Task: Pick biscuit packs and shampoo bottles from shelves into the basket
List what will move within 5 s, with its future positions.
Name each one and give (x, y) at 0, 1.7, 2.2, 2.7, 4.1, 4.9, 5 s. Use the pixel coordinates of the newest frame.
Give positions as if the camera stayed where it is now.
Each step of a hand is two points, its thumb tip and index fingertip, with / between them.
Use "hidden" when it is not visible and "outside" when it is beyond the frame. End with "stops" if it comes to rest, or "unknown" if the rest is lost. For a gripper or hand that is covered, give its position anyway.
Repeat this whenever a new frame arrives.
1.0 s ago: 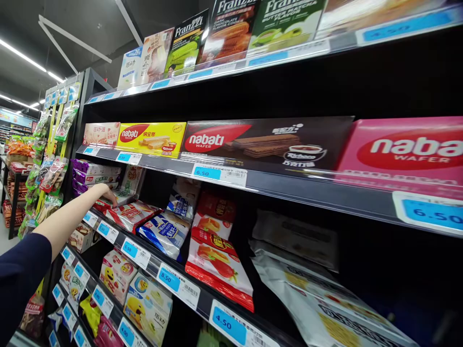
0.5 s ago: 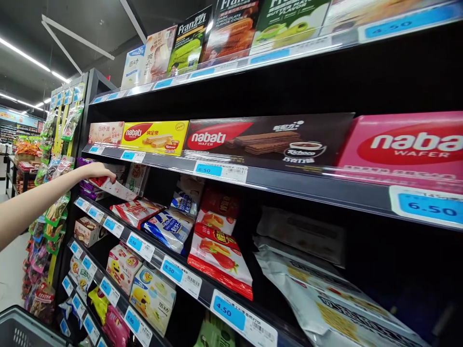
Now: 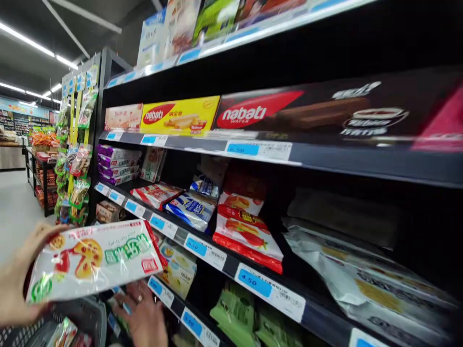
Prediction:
white and red fruit biscuit pack: (95, 258) (46, 332) (58, 334) (60, 330) (69, 316) (66, 333) (66, 334)
right hand: (170, 307)/(140, 275) outside outside/(95, 343) (113, 339)/outside outside outside outside

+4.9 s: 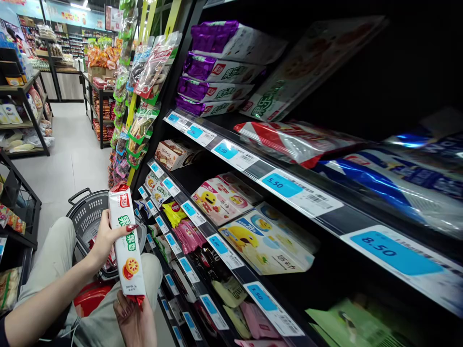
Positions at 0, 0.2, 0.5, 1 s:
white and red fruit biscuit pack: (127, 245) (126, 244) (124, 245) (134, 253)
left hand: (131, 225)/(118, 213) (130, 225)/(118, 213) (125, 221)/(118, 215) (118, 218)/(125, 218)

